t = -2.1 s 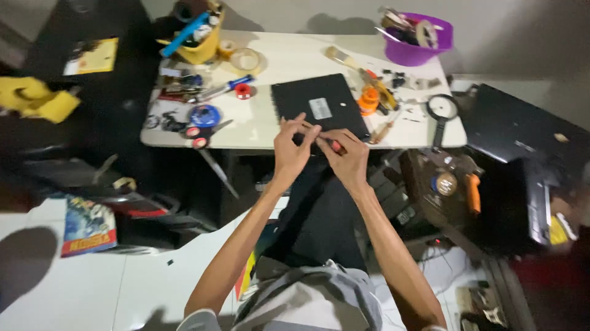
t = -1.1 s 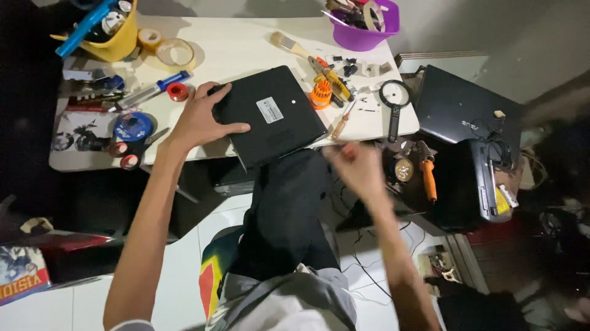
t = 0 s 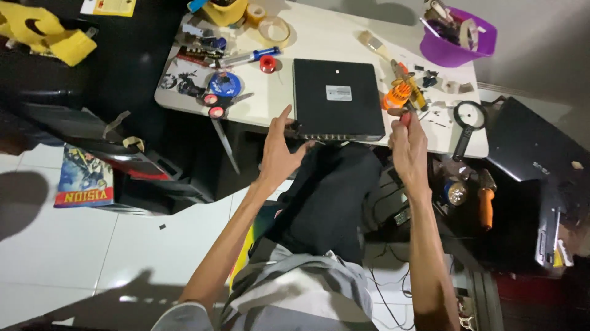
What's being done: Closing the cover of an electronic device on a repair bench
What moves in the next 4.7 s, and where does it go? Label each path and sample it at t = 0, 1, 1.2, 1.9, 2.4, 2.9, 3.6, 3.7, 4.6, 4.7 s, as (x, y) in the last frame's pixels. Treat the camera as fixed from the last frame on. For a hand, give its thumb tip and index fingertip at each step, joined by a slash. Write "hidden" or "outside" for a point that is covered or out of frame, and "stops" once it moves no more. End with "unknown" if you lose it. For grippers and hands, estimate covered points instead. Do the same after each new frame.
small red screwdriver: (405, 118) (314, 108) (314, 108) (312, 109) hidden hidden hidden hidden hidden hidden
left hand: (312, 143)/(290, 105) (299, 128)/(302, 125) (299, 127)/(302, 126) (300, 128)/(302, 117) (302, 126)/(301, 119) (299, 134)/(305, 118) (298, 126)/(301, 106) (299, 129)/(303, 105) (304, 142)/(296, 130) (312, 147)/(302, 115)
right hand: (398, 125)/(389, 117) (304, 109)/(310, 105) (302, 110)/(310, 108) (296, 112)/(316, 114) (301, 100)/(299, 104) (295, 98)/(288, 116) (299, 93)/(284, 107) (294, 93)/(284, 109) (286, 89)/(299, 122) (283, 86)/(281, 110)

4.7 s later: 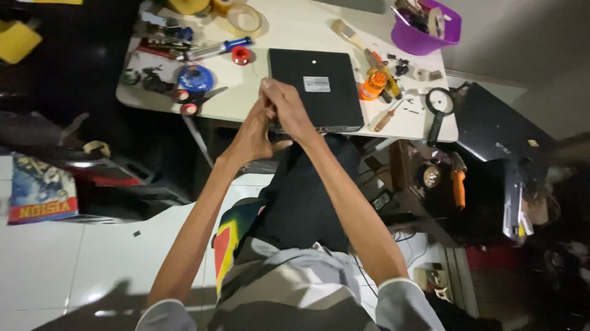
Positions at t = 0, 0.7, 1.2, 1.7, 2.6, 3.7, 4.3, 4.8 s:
left hand: (294, 143)/(283, 111) (284, 118)/(283, 115) (274, 122)/(277, 121) (288, 121)/(288, 116) (288, 120)/(284, 115) stops
right hand: (263, 81)/(263, 107) (291, 77)/(278, 92) (265, 80)/(267, 111) (285, 83)/(274, 94) (276, 101)/(272, 86) (274, 106)/(277, 84) (274, 103)/(268, 89) (279, 99)/(272, 88)

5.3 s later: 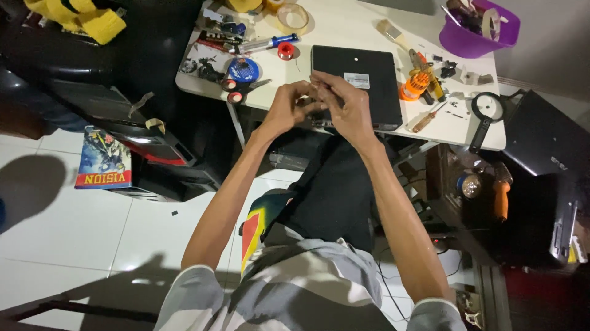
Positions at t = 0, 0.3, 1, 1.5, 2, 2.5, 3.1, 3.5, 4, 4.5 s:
small red screwdriver: hidden hidden hidden hidden hidden (323, 86) (325, 91) (326, 89) (327, 86) (343, 81)
left hand: (328, 104)/(322, 100) (330, 107)/(321, 100) (329, 108)/(326, 98) (329, 111)/(322, 101) (329, 106)/(324, 93) (317, 111)/(319, 92) (321, 119)/(320, 114) (321, 114)/(320, 109) (321, 112)/(315, 111) (322, 101)/(319, 100)
right hand: (316, 86)/(312, 70) (316, 87)/(314, 75) (319, 90)/(323, 72) (320, 86)/(321, 70) (323, 87)/(319, 74) (328, 86)/(323, 67) (322, 90)/(323, 75) (323, 88)/(322, 73) (324, 87)/(323, 66) (338, 84)/(348, 60)

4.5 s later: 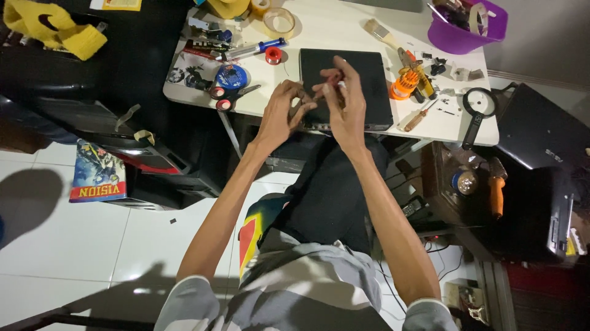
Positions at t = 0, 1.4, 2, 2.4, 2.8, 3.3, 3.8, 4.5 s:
black DVD player: (345, 90) (348, 82) (345, 83) (342, 85) (341, 90) (347, 85) (346, 89) (358, 111)
small red screwdriver: (332, 82) hidden (444, 113) (443, 108) (442, 112) stops
amber-handled screwdriver: (418, 119) (418, 119) (418, 119) (418, 119) (418, 119) (420, 120) (400, 132) (406, 161)
left hand: (312, 103)/(309, 102) (322, 72)/(325, 70) (312, 69)/(307, 59) (308, 73)/(297, 58) (309, 77)/(299, 63) (340, 123)/(331, 83) (333, 141)/(301, 99) (329, 127)/(297, 99)
right hand: (326, 86)/(335, 61) (486, 107)/(485, 111) (444, 106)/(449, 96) (443, 101)/(448, 92) (389, 128)/(389, 115) (414, 119)/(420, 113) (395, 142)/(394, 121) (396, 143)/(412, 134)

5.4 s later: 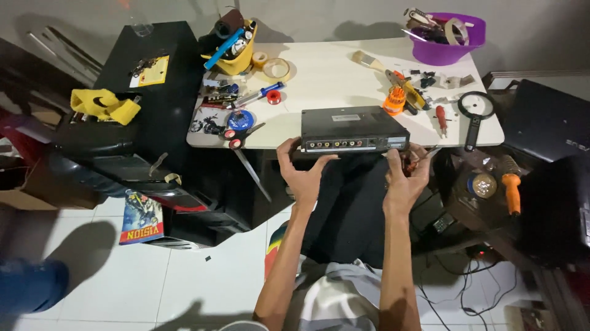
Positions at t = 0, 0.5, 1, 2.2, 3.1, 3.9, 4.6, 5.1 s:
black DVD player: (353, 130) (354, 131) (348, 131) (329, 128) (332, 146) (344, 162) (356, 172) (341, 172)
amber-handled screwdriver: (412, 165) (413, 165) (403, 169) (352, 176) hidden (405, 190) (420, 197) (411, 198)
left hand: (336, 154)/(297, 139) (333, 151)/(300, 130) (333, 155)/(297, 131) (293, 157)/(274, 137) (297, 175)/(279, 143) (325, 168)/(297, 138) (330, 160)/(320, 147) (313, 163)/(303, 149)
right hand: (392, 149)/(409, 145) (393, 148)/(411, 144) (386, 155)/(400, 152) (329, 168)/(354, 141) (346, 162)/(352, 164) (375, 191)/(386, 176) (390, 191)/(403, 171) (389, 186)/(390, 172)

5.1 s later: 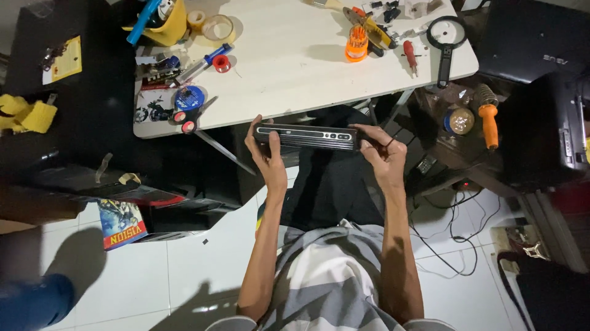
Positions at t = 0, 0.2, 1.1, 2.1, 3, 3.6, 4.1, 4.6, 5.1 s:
black DVD player: (306, 137) (302, 140) (342, 133) (379, 141) (367, 146) (353, 141) (364, 145) (380, 149) (386, 154)
amber-handled screwdriver: (384, 150) (381, 150) (407, 146) hidden (416, 152) (426, 143) (435, 144) hidden hidden
left hand: (274, 134)/(259, 120) (270, 135)/(256, 119) (308, 135)/(280, 121) (375, 156)/(356, 132) (371, 152)/(366, 148) (329, 161)/(309, 141) (333, 159)/(312, 149) (342, 166)/(328, 158) (350, 172)/(339, 166)
right hand: (360, 142)/(358, 127) (354, 141)/(350, 132) (397, 137)/(388, 123) (450, 136)/(425, 136) (403, 147)/(404, 118) (413, 127)/(412, 119) (428, 129)/(420, 120) (443, 134)/(431, 123) (448, 140)/(434, 127)

